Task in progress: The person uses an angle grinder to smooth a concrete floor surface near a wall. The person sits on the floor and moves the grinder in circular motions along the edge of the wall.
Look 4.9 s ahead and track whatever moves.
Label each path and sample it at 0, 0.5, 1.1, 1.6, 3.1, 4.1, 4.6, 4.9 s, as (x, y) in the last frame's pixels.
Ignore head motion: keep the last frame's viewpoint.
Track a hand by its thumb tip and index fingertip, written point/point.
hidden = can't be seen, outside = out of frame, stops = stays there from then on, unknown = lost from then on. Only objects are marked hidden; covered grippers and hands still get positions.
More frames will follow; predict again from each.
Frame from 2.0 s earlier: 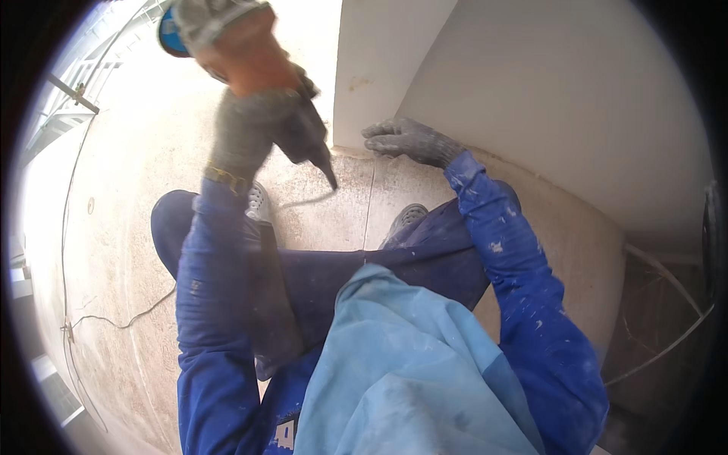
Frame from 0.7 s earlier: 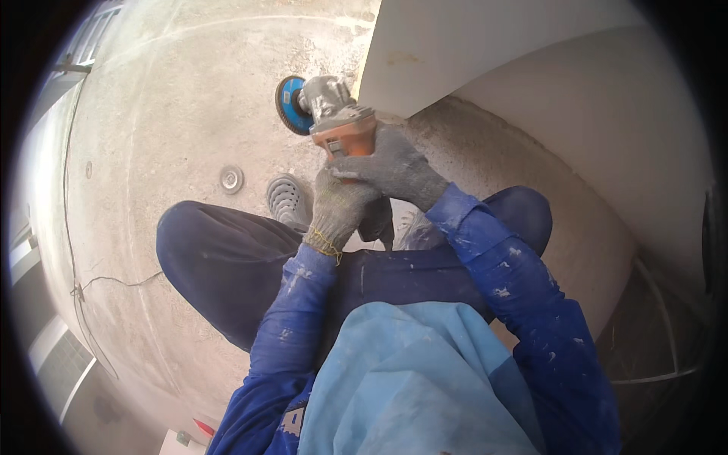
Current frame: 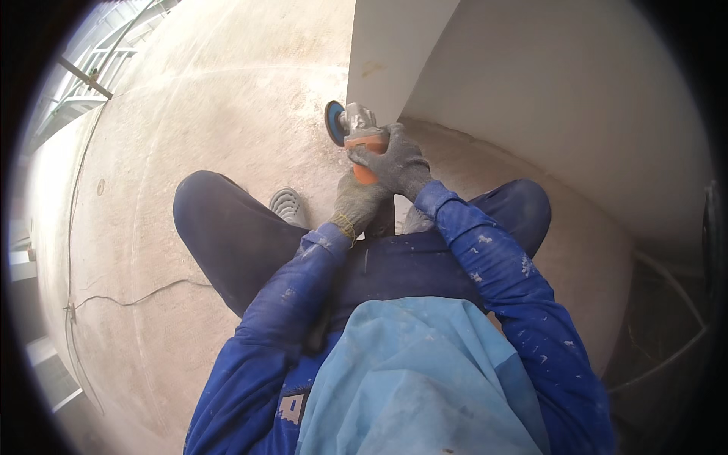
orange angle grinder with blue disc: (364, 140) (377, 131) (429, 131) (407, 109) (417, 177) (411, 166) stops
left hand: (391, 182)/(379, 172) (409, 181)/(392, 158) (456, 189)/(427, 134) (455, 136)/(437, 117) (418, 180)/(410, 179) (410, 162)/(408, 163) (410, 157)/(410, 162) (413, 156)/(414, 161)
right hand: (351, 158)/(387, 136) (388, 158)/(384, 145) (433, 218)/(424, 167) (439, 164)/(424, 121) (433, 197)/(435, 176) (423, 192)/(428, 171) (428, 183)/(430, 162) (431, 183)/(435, 162)

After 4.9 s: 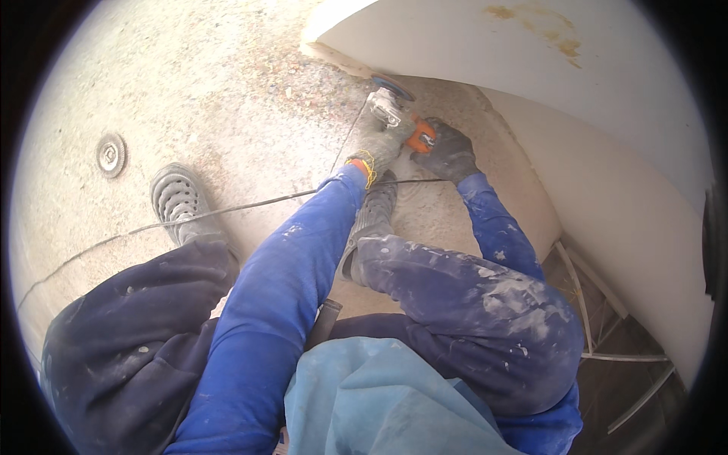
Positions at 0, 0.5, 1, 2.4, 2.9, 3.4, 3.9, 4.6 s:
orange angle grinder with blue disc: (406, 125) (407, 128) (408, 125) (410, 125) (406, 120) (397, 113) (412, 133) (403, 121)
left hand: (413, 122)/(405, 119) (413, 128)/(405, 130) (411, 123)/(404, 119) (413, 126)/(408, 124) (407, 122)/(400, 121) (396, 118)/(389, 120) (415, 138)/(406, 143) (403, 125)/(395, 125)

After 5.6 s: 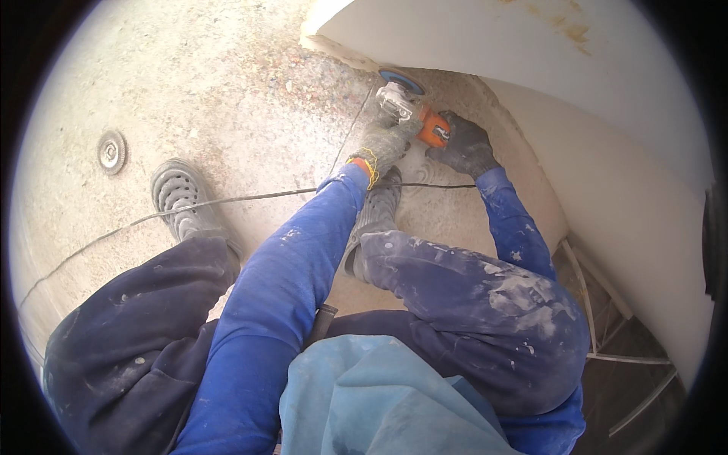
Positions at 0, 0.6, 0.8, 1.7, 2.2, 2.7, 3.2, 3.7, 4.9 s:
orange angle grinder with blue disc: (416, 116) (408, 108) (405, 106) (390, 94) (382, 90) (414, 118) (411, 115) (402, 105) (399, 104)
left hand: (419, 121)/(411, 125) (408, 109)/(402, 112) (404, 107)/(397, 109) (385, 95)/(380, 97) (377, 92)/(370, 91) (412, 124)/(407, 126) (409, 118)/(405, 119) (394, 107)/(393, 112) (390, 106)/(387, 110)
right hand: (431, 153)/(440, 119) (425, 143)/(434, 109) (423, 141)/(432, 108) (412, 131)/(423, 100) (407, 131)/(418, 98) (430, 157)/(442, 121) (426, 153)/(438, 119) unknown

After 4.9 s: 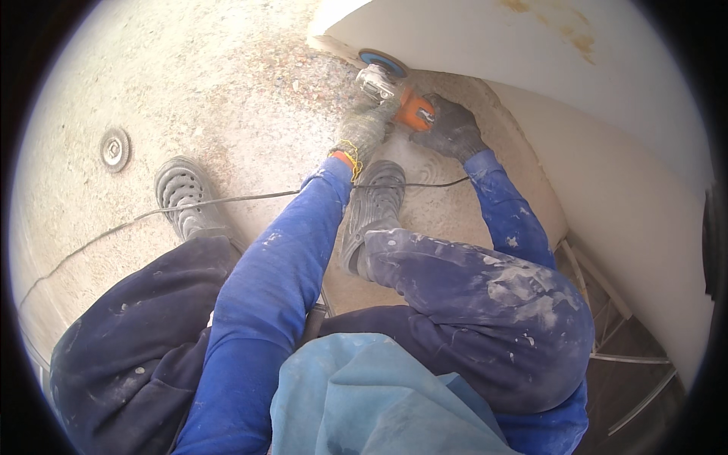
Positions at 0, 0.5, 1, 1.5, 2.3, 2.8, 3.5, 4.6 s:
orange angle grinder with blue disc: (399, 100) (392, 95) (385, 91) (404, 102) (395, 97) (410, 135) (402, 112) (394, 94)
left hand: (390, 102)/(387, 106) (385, 96)/(381, 98) (377, 91)/(376, 95) (397, 104)/(391, 109) (394, 92)/(391, 103) (413, 142)/(403, 148) (395, 115)/(395, 118) (393, 100)/(388, 100)
right hand: (414, 135)/(427, 101) (413, 130)/(425, 97) (406, 131)/(420, 90) (418, 138)/(431, 106) (414, 135)/(425, 99) (424, 173)/(434, 139) (420, 150)/(433, 115) (414, 133)/(425, 98)

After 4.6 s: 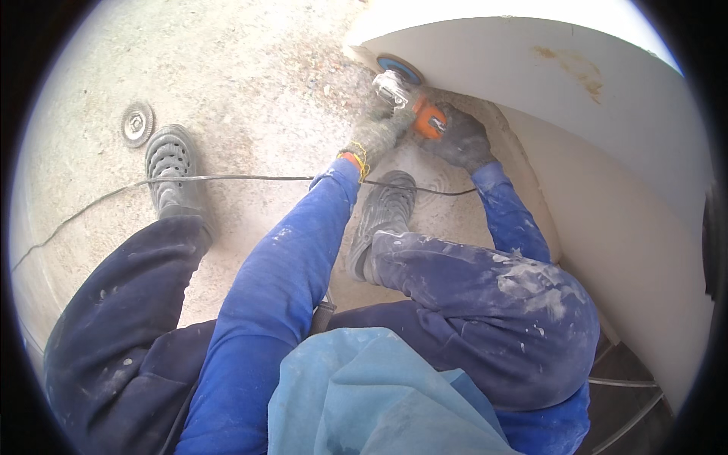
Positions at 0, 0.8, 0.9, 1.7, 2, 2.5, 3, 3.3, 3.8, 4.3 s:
orange angle grinder with blue disc: (412, 106) (407, 109) (408, 107) (415, 124) (409, 111) (406, 105) (399, 99) (395, 94) (389, 94) (411, 124)
left hand: (411, 110)/(405, 112) (408, 109)/(400, 109) (408, 107)/(400, 107) (416, 125)/(406, 129) (411, 111)/(404, 108) (408, 101)/(400, 98) (398, 98)/(393, 98) (394, 93)/(390, 95) (387, 96)/(382, 97) (410, 125)/(405, 126)
right hand: (428, 145)/(440, 113) (424, 147)/(436, 117) (424, 146)/(436, 116) (431, 160)/(442, 135) (426, 150)/(438, 122) (424, 143)/(436, 108) (419, 138)/(430, 103) (418, 135)/(430, 103) (408, 133)/(423, 103) (425, 164)/(439, 137)

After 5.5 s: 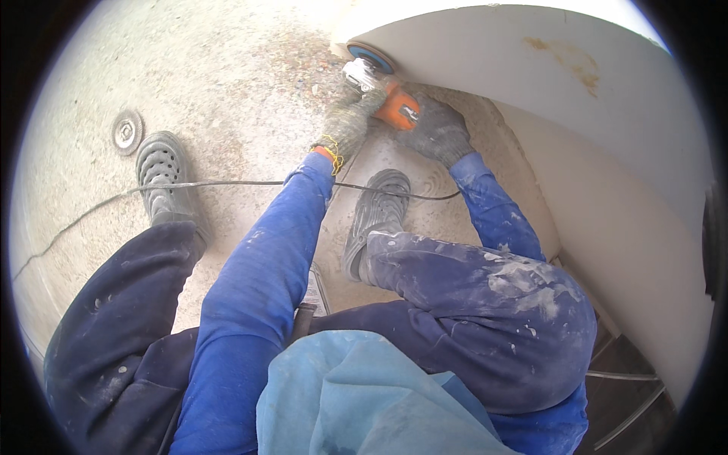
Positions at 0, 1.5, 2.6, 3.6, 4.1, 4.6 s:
left hand: (377, 92)/(376, 92) (377, 89)/(377, 89) (386, 95)/(383, 96) (372, 84)/(366, 80) (380, 88)/(376, 87) (381, 90)/(378, 92)

